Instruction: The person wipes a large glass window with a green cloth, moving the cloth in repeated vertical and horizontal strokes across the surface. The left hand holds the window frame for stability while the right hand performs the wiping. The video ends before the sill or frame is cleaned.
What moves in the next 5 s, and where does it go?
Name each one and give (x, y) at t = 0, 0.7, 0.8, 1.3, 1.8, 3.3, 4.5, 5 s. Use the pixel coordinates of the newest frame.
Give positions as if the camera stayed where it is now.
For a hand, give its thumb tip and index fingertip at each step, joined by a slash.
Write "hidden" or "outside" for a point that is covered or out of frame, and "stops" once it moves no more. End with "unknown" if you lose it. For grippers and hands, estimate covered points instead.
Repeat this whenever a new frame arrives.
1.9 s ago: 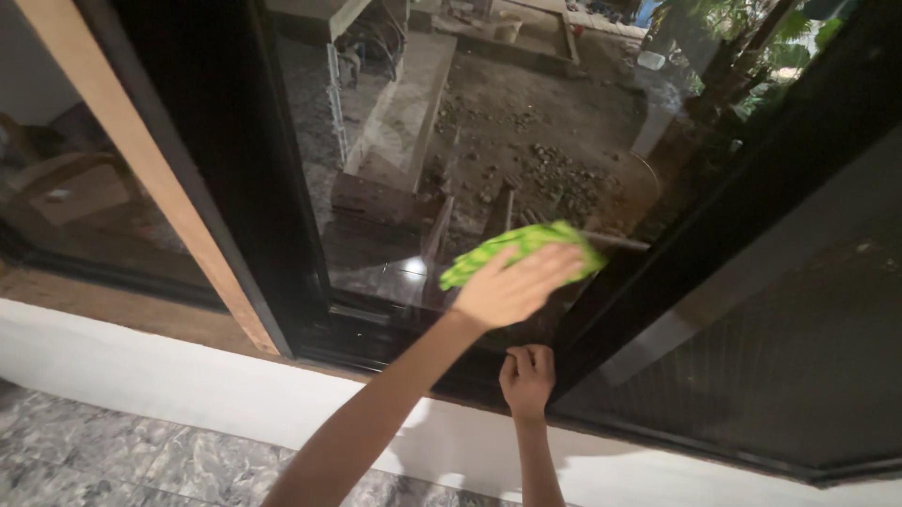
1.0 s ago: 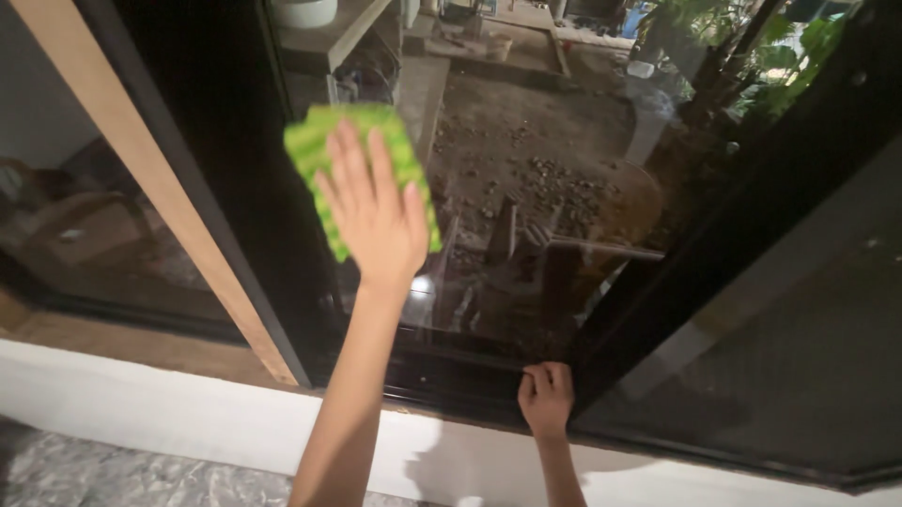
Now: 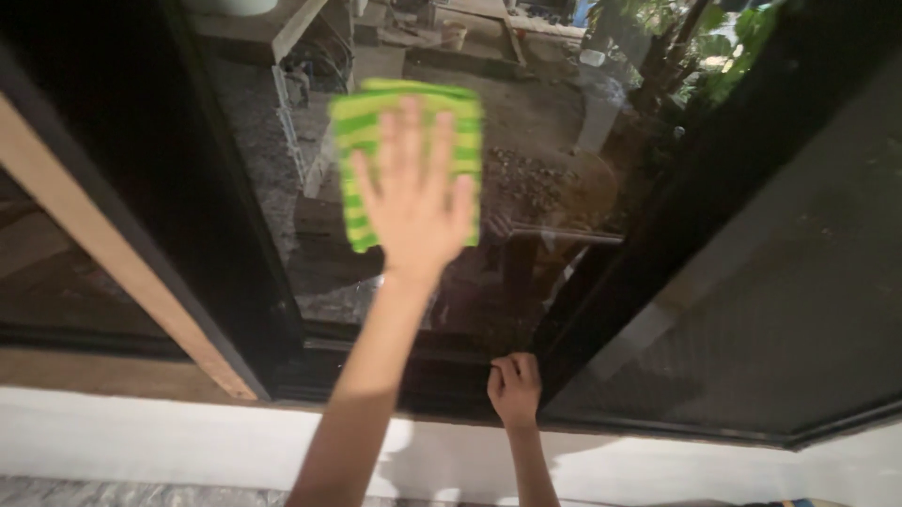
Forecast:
green striped cloth: (407, 165) (299, 272) (285, 238) (279, 203) (312, 271) (519, 224) (332, 194) (327, 330)
left hand: (469, 170)/(442, 118) (343, 268)/(310, 237) (335, 237)/(296, 198) (335, 201)/(287, 159) (358, 262)/(320, 236) (560, 235)/(584, 203) (399, 202)/(365, 147) (367, 326)/(334, 303)

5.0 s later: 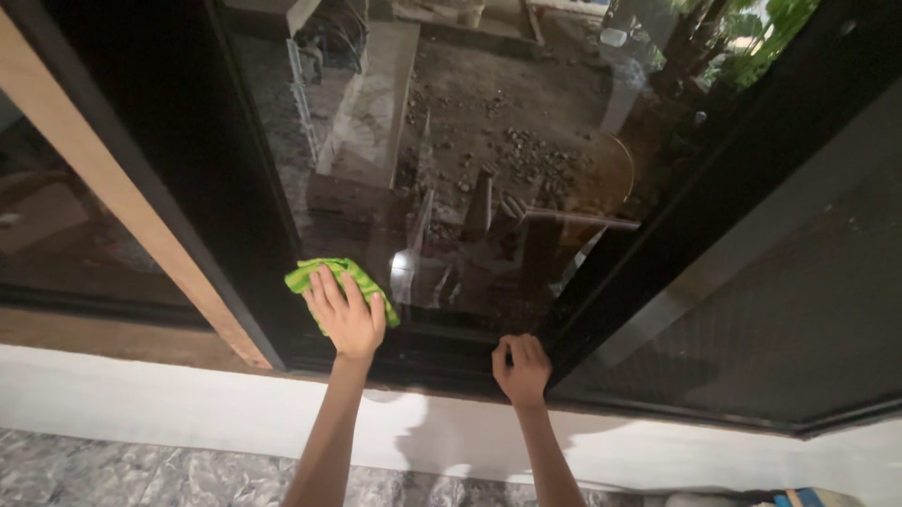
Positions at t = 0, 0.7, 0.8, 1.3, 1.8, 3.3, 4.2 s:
green striped cloth: (341, 292) (461, 121) (520, 124) (576, 139) (347, 100) (346, 264) (555, 221)
left hand: (380, 290)/(348, 266) (531, 116)/(488, 59) (582, 121)/(558, 64) (614, 175)/(655, 124) (425, 109)/(386, 41) (383, 264)/(356, 237) (590, 245)/(616, 206)
right hand: (504, 338)/(502, 347) (507, 338)/(505, 338) (511, 338)/(508, 339) (511, 345)/(508, 341) (506, 341)/(504, 338) (510, 343)/(511, 335) (516, 345)/(517, 334)

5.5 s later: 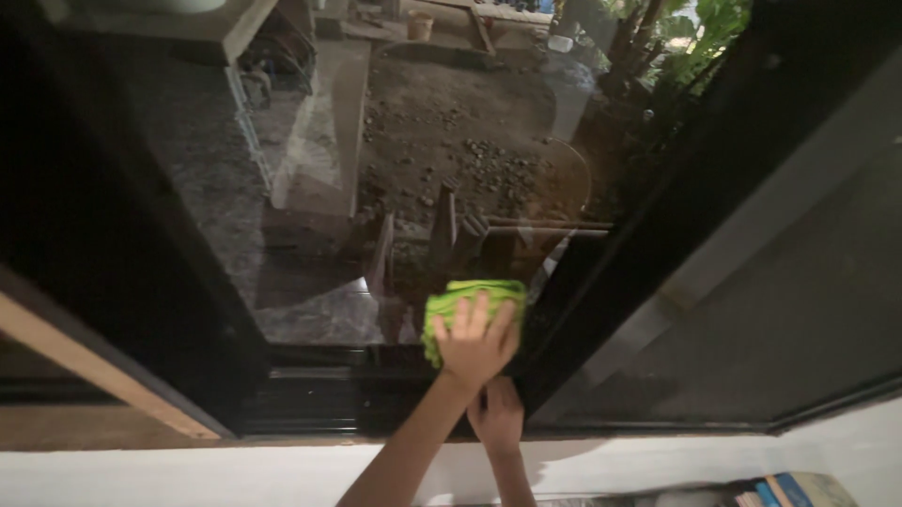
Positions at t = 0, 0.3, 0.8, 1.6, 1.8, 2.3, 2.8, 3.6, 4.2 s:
green striped cloth: (475, 317) (519, 317) (506, 331) (555, 237) (523, 298) (495, 348) (533, 263) (241, 289) (257, 309)
left hand: (510, 322)/(509, 299) (553, 330)/(572, 308) (541, 347)/(559, 326) (598, 254)/(622, 216) (557, 314)/(577, 285) (528, 361)/(550, 341) (567, 283)/(592, 245) (302, 289)/(268, 258) (315, 308)/(274, 279)
right hand: (478, 388)/(480, 379) (481, 386)/(484, 378) (480, 391)/(484, 382) (488, 388)/(489, 396) (482, 396)/(485, 402) (469, 407)/(475, 402) (482, 392)/(486, 410) stops

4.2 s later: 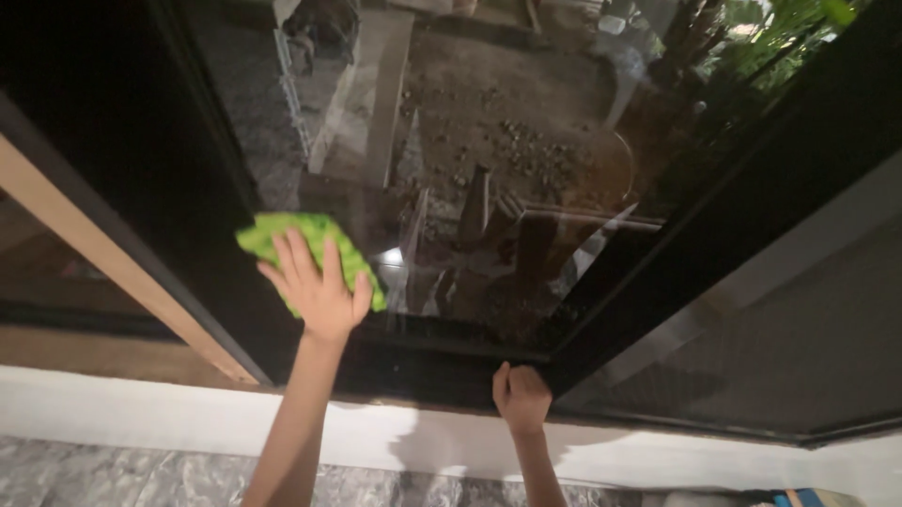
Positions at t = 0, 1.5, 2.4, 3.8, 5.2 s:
green striped cloth: (310, 262) (454, 228) (584, 211) (515, 353) (515, 265)
left hand: (362, 267)/(329, 234) (510, 244)/(501, 205) (631, 235)/(663, 195) (268, 306)/(183, 308) (206, 272)/(99, 269)
right hand: (508, 363)/(510, 388) (513, 366)/(513, 391) (518, 375)/(516, 368) (498, 358)/(511, 343) (472, 251)/(496, 215)

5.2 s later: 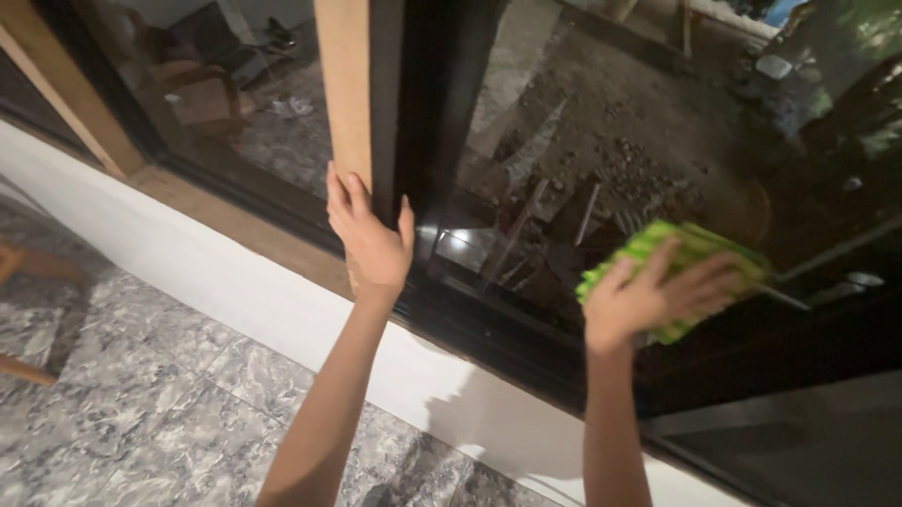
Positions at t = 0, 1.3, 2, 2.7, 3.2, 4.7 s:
green striped cloth: (672, 279) (524, 256) (656, 305) (475, 274) (528, 303) (719, 307)
left hand: (404, 199)/(351, 172) (427, 199)/(355, 172) (431, 202)/(354, 174) (412, 194)/(357, 170) stops
right hand: (631, 253)/(670, 227) (490, 246)/(487, 221) (611, 289)/(650, 266) (441, 270)/(436, 252) (495, 304)/(489, 286) (680, 284)/(735, 263)

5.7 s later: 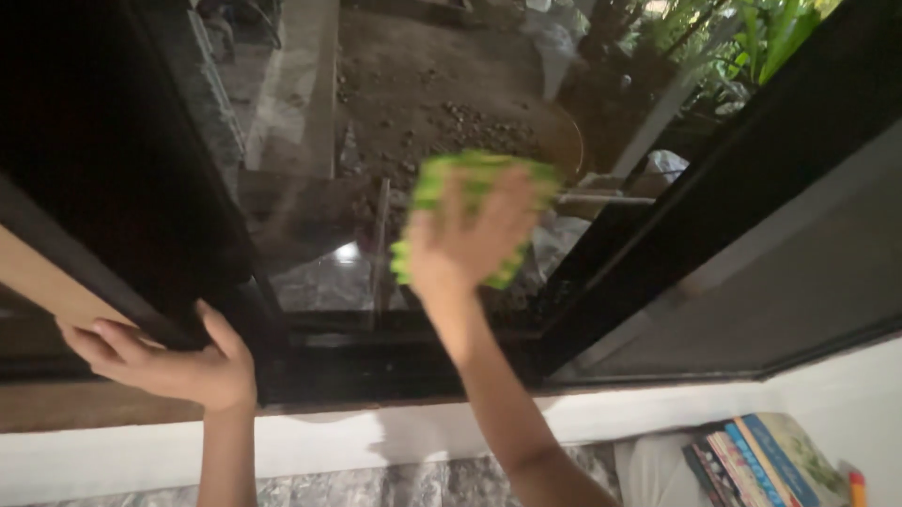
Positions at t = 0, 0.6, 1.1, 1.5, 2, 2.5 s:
green striped cloth: (474, 218) (486, 283) (538, 224) (323, 256) (473, 253) (497, 191)
left hand: (188, 302)/(104, 325) (180, 301)/(69, 326) (194, 294)/(82, 305) (188, 299)/(71, 315) (181, 301)/(74, 320) (195, 317)/(93, 317)
right hand: (424, 198)/(456, 172) (446, 285)/(451, 264) (493, 200)/(555, 155) (260, 270)/(232, 237) (421, 253)/(417, 224) (444, 160)/(480, 126)

